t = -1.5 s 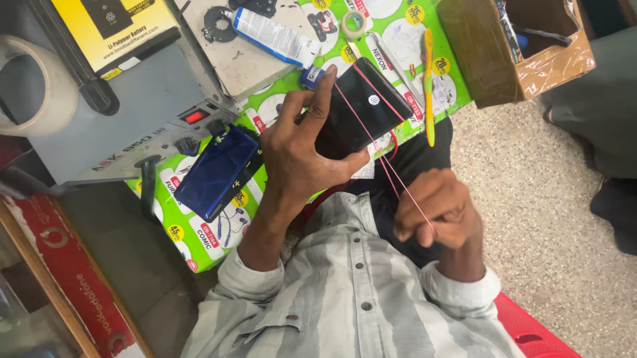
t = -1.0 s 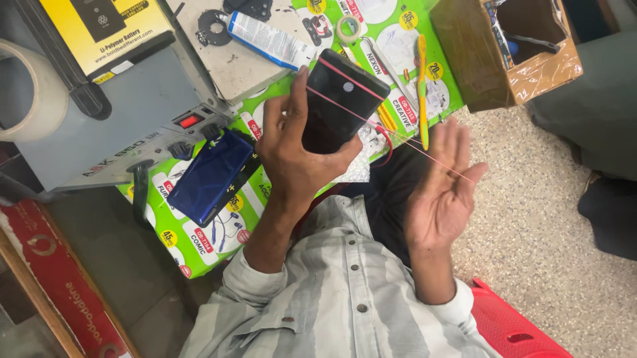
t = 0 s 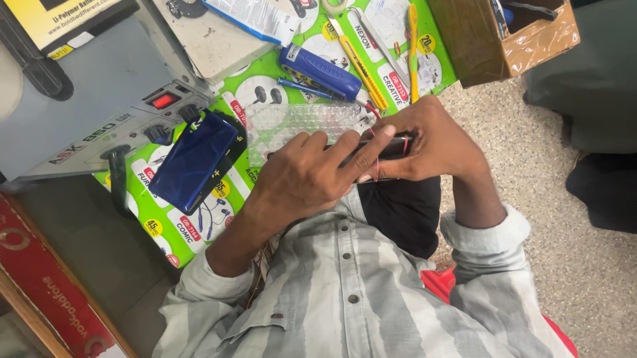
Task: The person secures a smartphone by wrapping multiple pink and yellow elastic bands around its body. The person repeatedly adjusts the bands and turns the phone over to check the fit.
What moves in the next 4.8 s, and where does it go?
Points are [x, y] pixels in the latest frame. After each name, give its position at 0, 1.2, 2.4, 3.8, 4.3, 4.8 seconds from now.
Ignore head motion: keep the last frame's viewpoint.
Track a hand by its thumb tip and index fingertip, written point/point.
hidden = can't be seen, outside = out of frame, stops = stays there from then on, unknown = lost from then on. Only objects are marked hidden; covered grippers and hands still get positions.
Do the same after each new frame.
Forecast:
black smartphone: [363, 151] [357, 161] [362, 179] [322, 111] [338, 120] [345, 124]
pink elastic band: [377, 159] [353, 164] [371, 164] [342, 161] [344, 168] [345, 171]
left hand: [358, 163]/[386, 123] [379, 172]/[325, 129] [385, 218]/[364, 138] [277, 104]/[335, 81] [282, 100]/[353, 102] [289, 99]/[357, 106]
right hand: [370, 174]/[379, 147] [393, 164]/[410, 143] [377, 186]/[415, 153] [374, 179]/[364, 144] [348, 183]/[355, 148] [369, 189]/[352, 151]

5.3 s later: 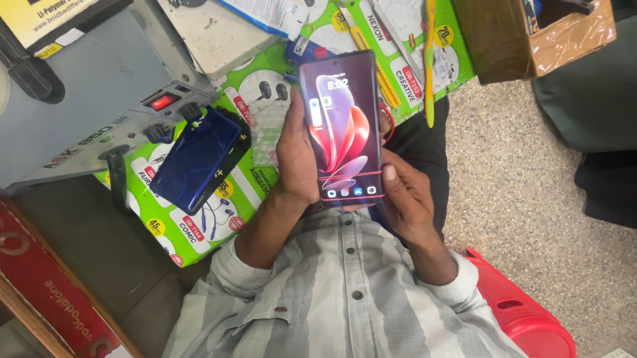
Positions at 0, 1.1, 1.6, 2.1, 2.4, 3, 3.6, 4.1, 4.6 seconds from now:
black smartphone: [344, 129] [278, 156] [305, 130] [310, 152] [306, 159] [326, 140] [362, 146] [363, 161] [353, 99]
pink elastic band: [349, 175] [294, 194] [326, 172] [322, 196] [316, 200] [360, 173] hidden hidden [370, 89]
pink elastic band: hidden hidden [346, 103] [346, 124] [406, 139] [423, 157] [404, 154] [388, 164] [389, 171]
left hand: [289, 87]/[356, 96] [282, 156]/[300, 121] [311, 152]/[327, 95] [294, 159]/[335, 122] [274, 151]/[336, 119] [326, 137]/[330, 100] [360, 183]/[302, 126] [356, 168]/[366, 132] [367, 151]/[328, 66]

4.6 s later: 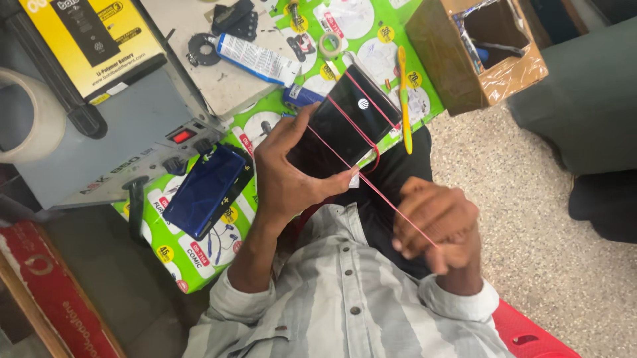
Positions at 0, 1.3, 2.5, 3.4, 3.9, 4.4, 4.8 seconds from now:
black smartphone: [338, 129] [367, 200] [360, 161] [369, 169] [370, 169] [368, 170] [368, 164]
pink elastic band: [351, 121] hidden [368, 153] [382, 157] [379, 158] [379, 160] [379, 153]
pink elastic band: [373, 189] [366, 209] [358, 168] [371, 177] [368, 181] [362, 185] [361, 179]
left hand: [353, 171]/[318, 105] [363, 213]/[359, 190] [373, 189]/[329, 148] [377, 193]/[336, 157] stops
right hand: [438, 257]/[417, 249] [363, 221]/[366, 196] [388, 182]/[395, 181] [394, 190]/[400, 189] [391, 197]/[396, 195] [387, 203]/[393, 198] [387, 201]/[392, 195]

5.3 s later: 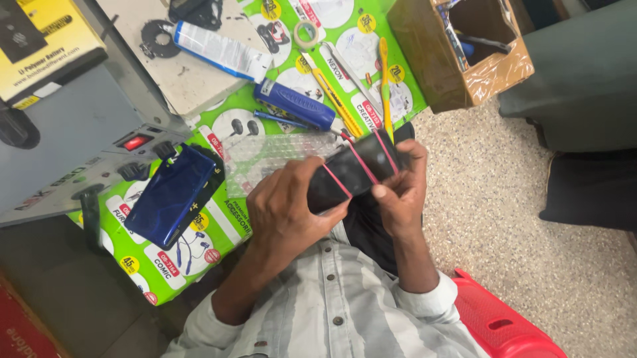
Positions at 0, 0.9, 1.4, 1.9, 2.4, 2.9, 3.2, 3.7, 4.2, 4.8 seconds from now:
black smartphone: [343, 174] [253, 168] [259, 172] [287, 177] [305, 201] [359, 212] [359, 214] [323, 211] [315, 193] [352, 208]
pink elastic band: [363, 164] [275, 202] [277, 209] [305, 212] [314, 240] [309, 242] [306, 244] [303, 246] [309, 231] hidden
pink elastic band: [336, 181] [262, 177] [268, 182] [297, 189] [308, 213] [315, 220] [319, 224] [324, 230] [317, 207] hidden
pink elastic band: hidden hidden hidden [319, 152] [390, 194] [398, 204] [374, 205] [359, 205] [365, 159] [355, 204]
left hand: [344, 194]/[320, 155] [246, 144]/[268, 122] [252, 149]/[285, 131] [290, 164]/[310, 147] [311, 181]/[343, 174] [359, 229]/[354, 228] [361, 229]/[346, 223] [343, 211]/[349, 215] [325, 178]/[344, 175] [344, 230]/[335, 219]
right hand: [373, 186]/[392, 156] outside unknown

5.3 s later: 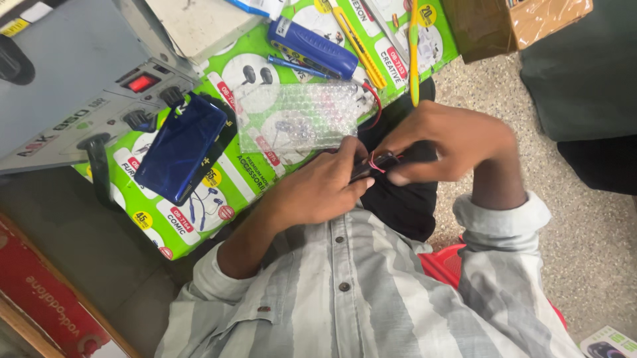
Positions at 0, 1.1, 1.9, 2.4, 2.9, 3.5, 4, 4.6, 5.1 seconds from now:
black smartphone: [376, 163] [321, 174] [259, 128] [241, 76] [223, 65] [214, 69] [219, 79] [213, 68] [213, 69]
pink elastic band: hidden [317, 210] [268, 176] [256, 128] [240, 121] [233, 126] [232, 134] [227, 124] [232, 122]
pink elastic band: hidden [320, 183] [261, 140] [247, 89] [229, 82] [222, 85] [224, 92] [217, 82] [220, 82]
pink elastic band: [376, 163] [325, 131] [248, 69] [225, 3] outside outside outside outside outside
taped cardboard box: [513, 22] [513, 22] [513, 22] outside outside outside outside outside outside
left hand: [370, 181]/[361, 157] [288, 115]/[356, 138] [182, 55]/[287, 69] outside/[269, 7] outside outside/[244, 7] outside/[249, 14] outside/[245, 11] outside/[240, 5]
right hand: [394, 168]/[384, 153] [375, 132]/[368, 117] outside outside outside outside outside [478, 14]/[477, 19] outside

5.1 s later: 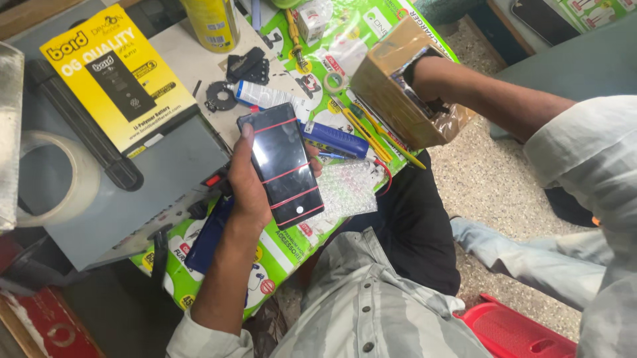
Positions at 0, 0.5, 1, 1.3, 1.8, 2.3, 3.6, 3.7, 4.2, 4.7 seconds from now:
black smartphone: [282, 166] [284, 162] [287, 165] [285, 166] [286, 163] [288, 165] [297, 163] [302, 168] [309, 170] [320, 179]
pink elastic band: [295, 197] [296, 195] [298, 196] [296, 197] [298, 196] [299, 197] [312, 194] [315, 201] [322, 208] [324, 213]
pink elastic band: [286, 173] [288, 171] [291, 172] [288, 172] [290, 171] [292, 173] [310, 172] [309, 181] [314, 183] [328, 190]
pink elastic band: [274, 125] [276, 123] [279, 125] [279, 126] [279, 124] [281, 126] [290, 136] [293, 139] [299, 134] [319, 146]
pink elastic band: hidden hidden hidden hidden hidden hidden [326, 137] [331, 143] [360, 144] [362, 147]
taped cardboard box: [411, 85] [403, 80] [407, 85] [403, 83] [408, 71] [410, 72] [417, 73] stops
left hand: [241, 125]/[295, 129] [242, 124]/[297, 127] [246, 123]/[299, 127] [248, 124]/[300, 130] [248, 123]/[302, 128] [251, 125]/[303, 130] [304, 161]/[318, 139] [297, 164]/[321, 142] [298, 150]/[333, 142] [324, 162]/[316, 134]
right hand: [420, 97]/[421, 97] [402, 84]/[405, 84] [398, 85]/[399, 84] [396, 81]/[397, 81] [393, 81]/[392, 80] [405, 76]/[407, 76] [343, 145]/[332, 129] [341, 143]/[333, 133] [398, 151]/[388, 146] [352, 174]/[343, 115]

